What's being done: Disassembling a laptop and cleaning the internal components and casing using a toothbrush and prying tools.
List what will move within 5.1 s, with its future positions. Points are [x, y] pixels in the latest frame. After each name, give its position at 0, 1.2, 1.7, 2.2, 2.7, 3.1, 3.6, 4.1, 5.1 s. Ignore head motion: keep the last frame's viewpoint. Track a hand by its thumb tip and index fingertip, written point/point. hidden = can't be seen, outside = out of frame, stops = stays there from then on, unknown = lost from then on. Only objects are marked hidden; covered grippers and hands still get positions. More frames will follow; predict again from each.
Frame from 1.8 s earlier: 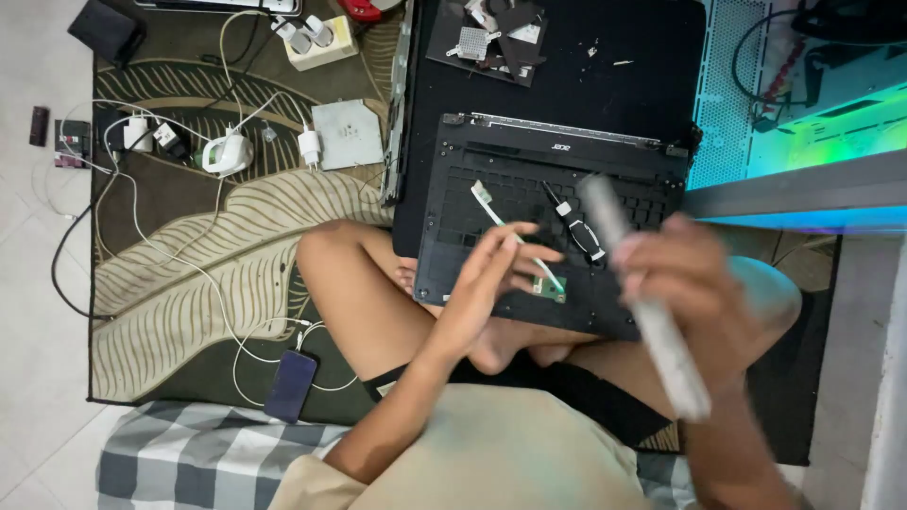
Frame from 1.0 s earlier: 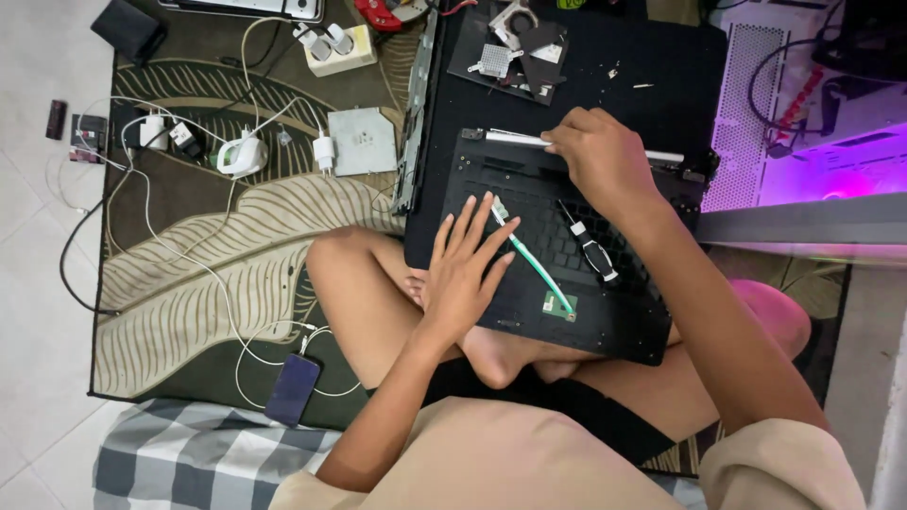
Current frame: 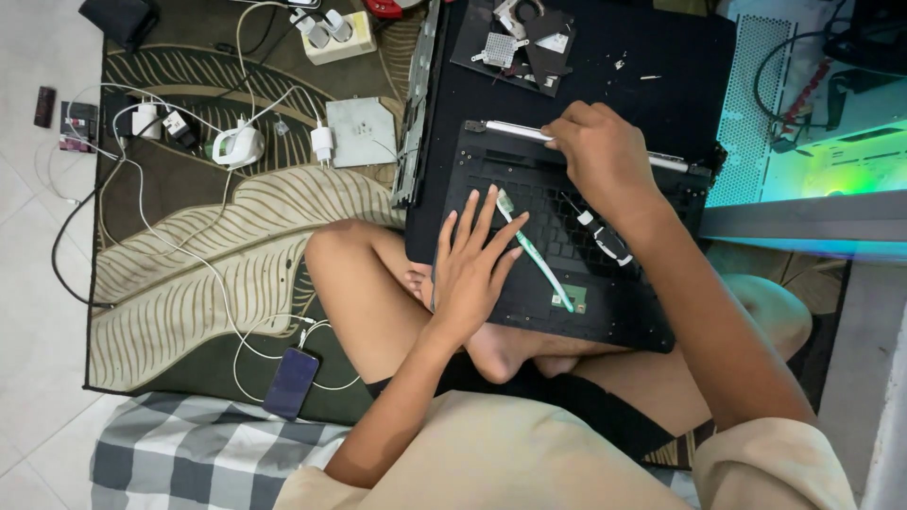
left hand: [515, 241]/[522, 215] [520, 245]/[526, 212] [520, 251]/[523, 204] [524, 134]/[531, 127] [536, 138]/[525, 134] [533, 136]/[528, 131] [537, 135]/[533, 132] [536, 133]/[536, 130] [473, 120]/[479, 123]
right hand: [547, 139]/[550, 140] [563, 146]/[553, 142] [556, 141]/[554, 138] [556, 141]/[554, 130] [651, 154]/[656, 155] [649, 157]/[654, 157] [648, 160]/[650, 157] [619, 159]/[612, 150] [588, 142]/[594, 145]

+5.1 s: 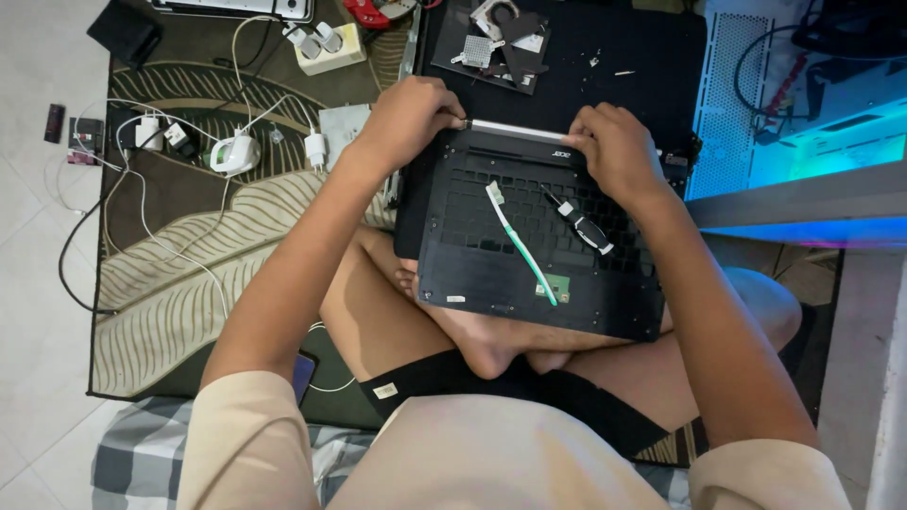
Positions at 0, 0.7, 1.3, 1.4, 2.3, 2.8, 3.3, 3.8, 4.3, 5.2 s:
green and white toothbrush: [522, 245] [522, 245] [512, 172] [503, 155] [713, 228] [632, 195] [588, 223] [495, 259] [551, 180] [529, 294]
black laptop keyboard frame: [548, 244] [548, 244] [551, 247] [553, 245] [527, 270] [495, 319] [431, 372] [376, 390] [372, 395] [389, 382]
black and white screwdriver: [584, 227] [584, 227] hidden hidden [559, 253] [551, 267] [484, 328] [414, 355] [413, 358] [434, 349]
left hand: [454, 120]/[460, 123] [433, 165]/[438, 148] [431, 286]/[413, 281] [444, 286]/[417, 268] [432, 310]/[438, 286] [393, 356]/[405, 336] [315, 402]/[306, 397] [266, 437]/[272, 422] [259, 440]/[271, 418] [275, 421]/[281, 397]
right hand: [567, 138]/[572, 141] [560, 164]/[578, 168] [535, 188]/[538, 181] [523, 164]/[525, 159] [719, 270]/[718, 244] [652, 233]/[646, 201] [632, 256]/[604, 223] [551, 278]/[506, 253] [590, 216]/[570, 182] [586, 311]/[535, 289]

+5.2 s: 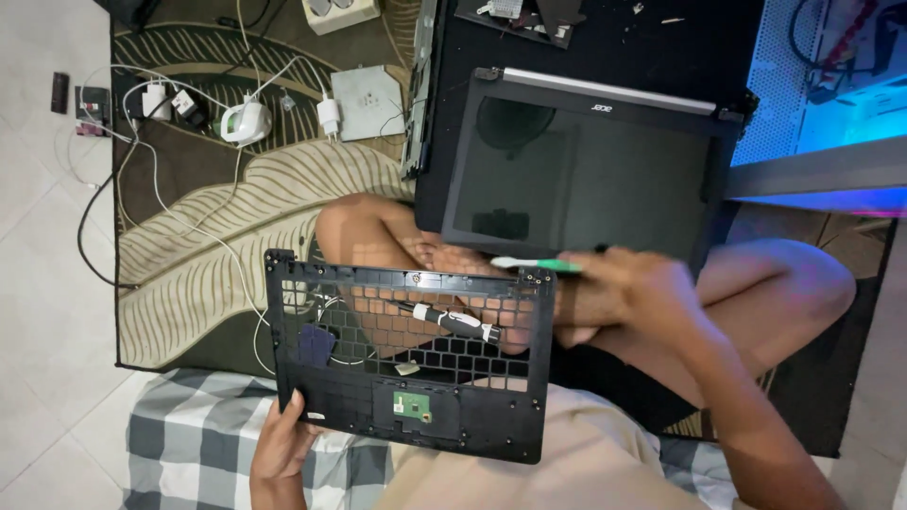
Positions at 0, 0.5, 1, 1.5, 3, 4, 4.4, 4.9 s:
green and white toothbrush: [556, 265] [676, 191] [621, 173] [758, 182] [733, 236] [610, 259] [744, 279] [749, 290]
black laptop keyboard frame: [408, 354] [419, 345] [427, 315] [440, 315] [434, 324] [425, 309] [438, 285] [511, 256]
black and white screwdriver: [453, 322] [463, 319] [467, 294] [480, 296] [472, 302] [459, 284] [471, 261] [518, 256]
left hand: [296, 392]/[301, 369] [305, 364]/[306, 350] [316, 338]/[322, 324] [328, 329]/[332, 317] [322, 338]/[328, 322] [319, 338]/[328, 318] [331, 320]/[338, 294] [393, 294]/[412, 284]
right hand: [617, 283]/[563, 260] [711, 246]/[700, 194] [647, 221]/[642, 171] [770, 232]/[779, 189] [734, 288]/[724, 296] [661, 290]/[629, 258] [761, 328]/[760, 342] [759, 324]/[741, 320]

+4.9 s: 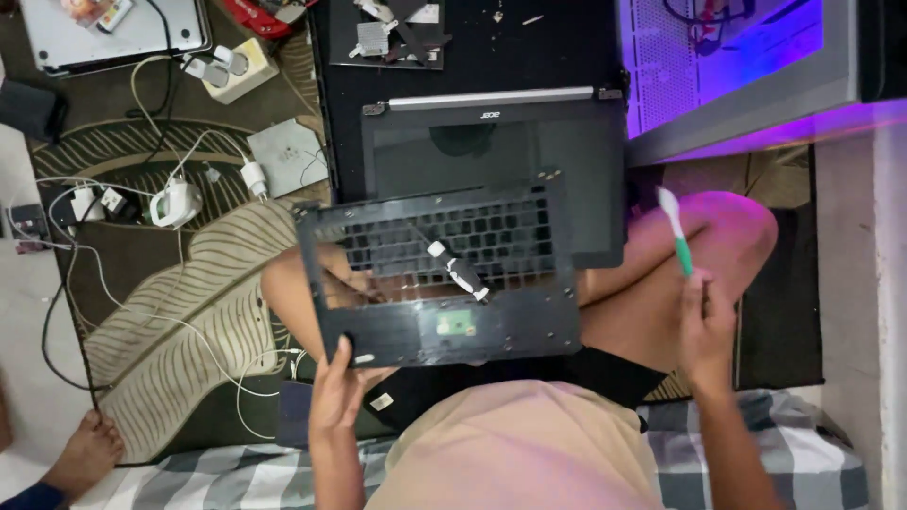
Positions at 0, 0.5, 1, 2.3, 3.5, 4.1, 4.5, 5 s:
green and white toothbrush: [682, 249] [694, 245] [671, 225] [516, 84] [505, 92] stops
black laptop keyboard frame: [441, 276] [500, 220] [500, 206] [494, 221] stops
black and white screwdriver: [458, 271] [494, 236] [494, 214] [500, 229] [459, 124] [397, 101] [372, 125] [377, 125]
left hand: [341, 339]/[364, 322] [396, 267]/[403, 265] [389, 266]/[359, 234] [398, 292]/[385, 268] [415, 292]/[381, 248] stops
right hand: [696, 281]/[683, 280] [622, 277]/[655, 288] [615, 250]/[648, 266] [547, 92]/[542, 80] [462, 118]/[461, 96] [384, 124]/[402, 61] [367, 146]/[360, 97] [376, 145]/[373, 92]

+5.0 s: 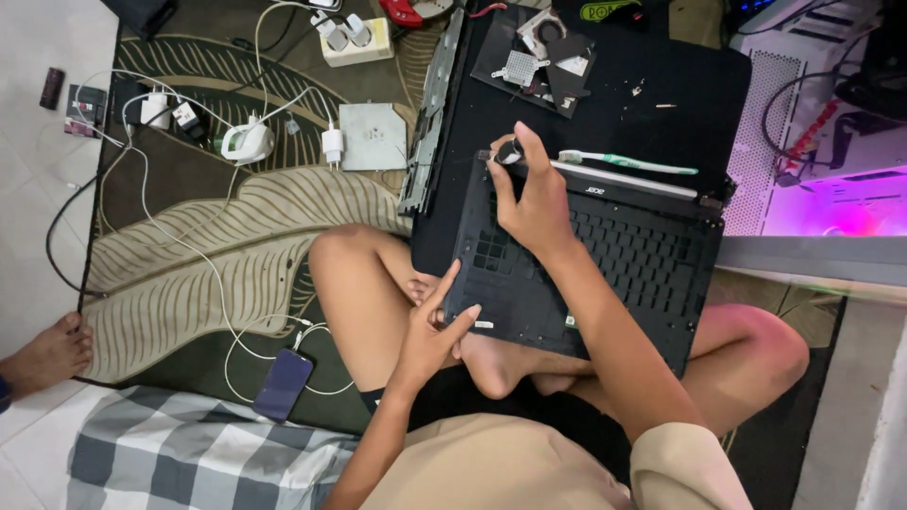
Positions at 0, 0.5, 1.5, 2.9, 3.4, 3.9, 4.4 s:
black and white screwdriver: [510, 152] [536, 150] [518, 150] [577, 169] [555, 170] [547, 161] [517, 155]
right hand: [494, 167]/[524, 123] [512, 166]/[559, 120] [501, 161]/[539, 117] [554, 179]/[614, 141] [538, 182]/[577, 143] [529, 177]/[560, 130] [494, 168]/[540, 124]

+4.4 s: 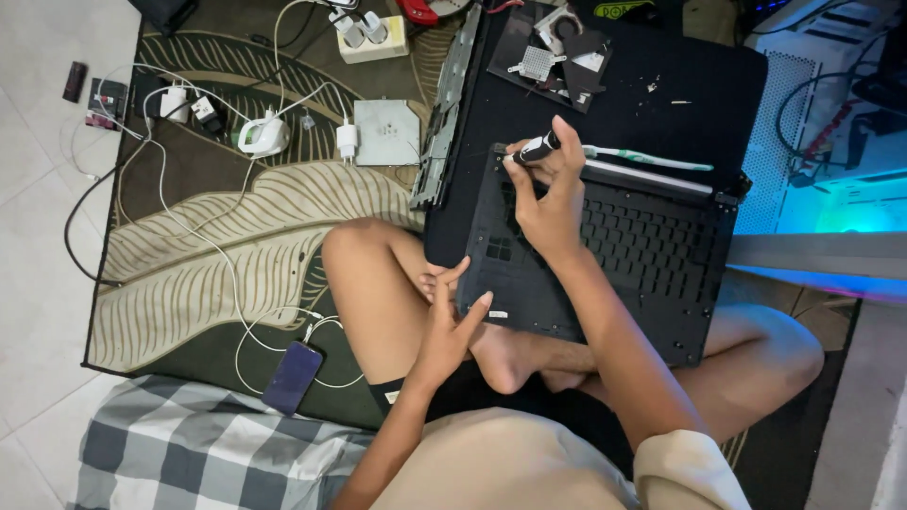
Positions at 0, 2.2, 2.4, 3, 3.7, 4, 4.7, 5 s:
black and white screwdriver: [537, 147] [518, 153] [516, 156] [589, 141] [701, 182] [682, 187] [676, 193] [681, 184]
right hand: [512, 161]/[561, 116] [502, 163]/[529, 125] [499, 165]/[527, 128] [551, 154]/[620, 114] [661, 187]/[744, 159] [647, 190]/[717, 170] [641, 195]/[723, 167] [649, 190]/[723, 163]

